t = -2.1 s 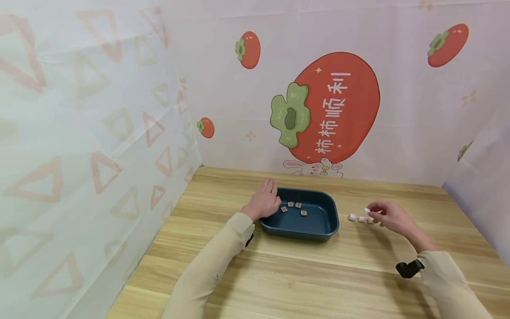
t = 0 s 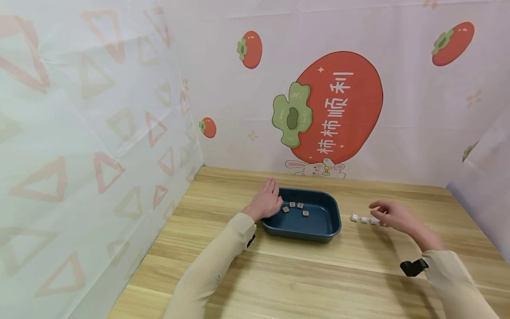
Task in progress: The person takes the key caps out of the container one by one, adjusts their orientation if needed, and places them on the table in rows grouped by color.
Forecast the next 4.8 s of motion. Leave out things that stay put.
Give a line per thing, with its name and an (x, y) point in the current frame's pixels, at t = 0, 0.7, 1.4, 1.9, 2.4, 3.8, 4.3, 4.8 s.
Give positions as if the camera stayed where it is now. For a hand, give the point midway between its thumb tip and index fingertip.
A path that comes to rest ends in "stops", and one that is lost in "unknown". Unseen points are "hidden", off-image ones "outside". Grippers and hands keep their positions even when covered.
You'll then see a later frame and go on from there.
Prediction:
right hand: (371, 212) (340, 206) (317, 209) (302, 212) (293, 212) (284, 212) (286, 213) (292, 210)

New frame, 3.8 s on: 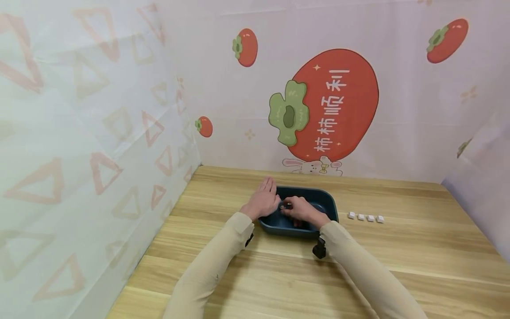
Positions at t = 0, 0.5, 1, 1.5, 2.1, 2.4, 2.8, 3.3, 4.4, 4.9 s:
pink key cap: (283, 207) (285, 208) (290, 206) (296, 204) (305, 201) (310, 200) (322, 199) (335, 201) (354, 219) (352, 224)
right hand: (282, 211) (283, 212) (290, 208) (296, 205) (304, 202) (309, 201) (321, 201) (334, 203) (355, 224) (354, 226)

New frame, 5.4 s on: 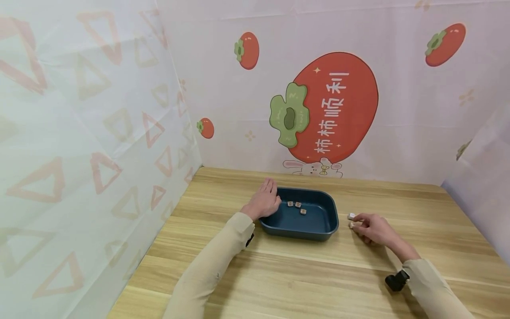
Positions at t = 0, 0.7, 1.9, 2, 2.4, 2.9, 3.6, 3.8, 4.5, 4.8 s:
right hand: (354, 227) (345, 214) (313, 207) (311, 208) (303, 211) stops

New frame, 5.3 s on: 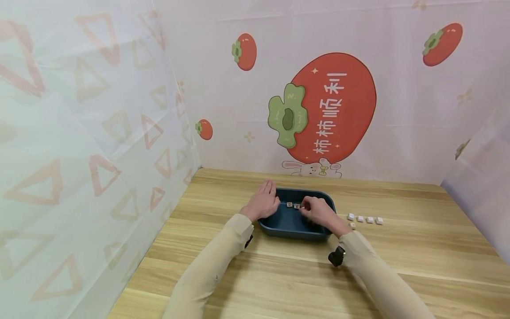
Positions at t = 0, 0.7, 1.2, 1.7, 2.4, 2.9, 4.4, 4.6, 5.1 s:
pink key cap: (303, 207) (308, 204) (318, 203) (333, 205) (358, 218) (365, 220) (361, 227) stops
right hand: (302, 211) (306, 206) (317, 206) (334, 207) (358, 219) (364, 221) (363, 228) (364, 226) (355, 212)

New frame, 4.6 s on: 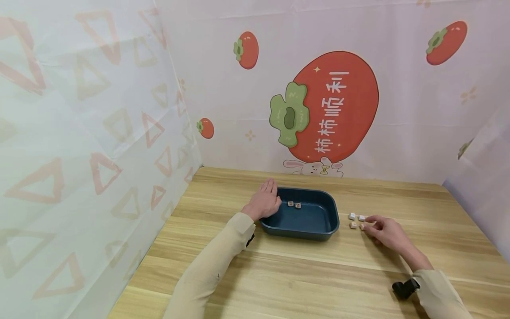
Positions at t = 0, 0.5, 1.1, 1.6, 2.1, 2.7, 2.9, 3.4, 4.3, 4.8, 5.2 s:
right hand: (366, 226) (356, 212) (331, 201) (315, 201) (304, 204) (299, 205) (298, 205) (296, 205) (299, 208) (301, 204) (305, 200)

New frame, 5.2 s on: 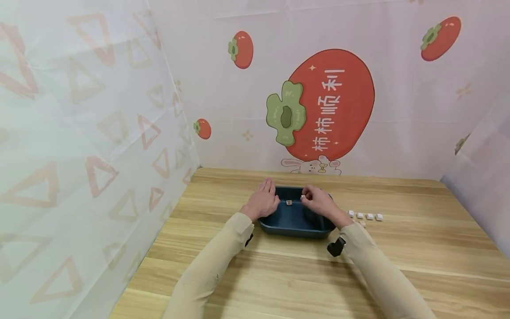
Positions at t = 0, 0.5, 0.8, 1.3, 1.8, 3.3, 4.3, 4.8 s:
pink key cap: (303, 197) (307, 196) (312, 196) (322, 197) (336, 201) (369, 218) (371, 224) (371, 225)
right hand: (303, 199) (307, 199) (312, 200) (322, 198) (337, 204) (371, 223) stops

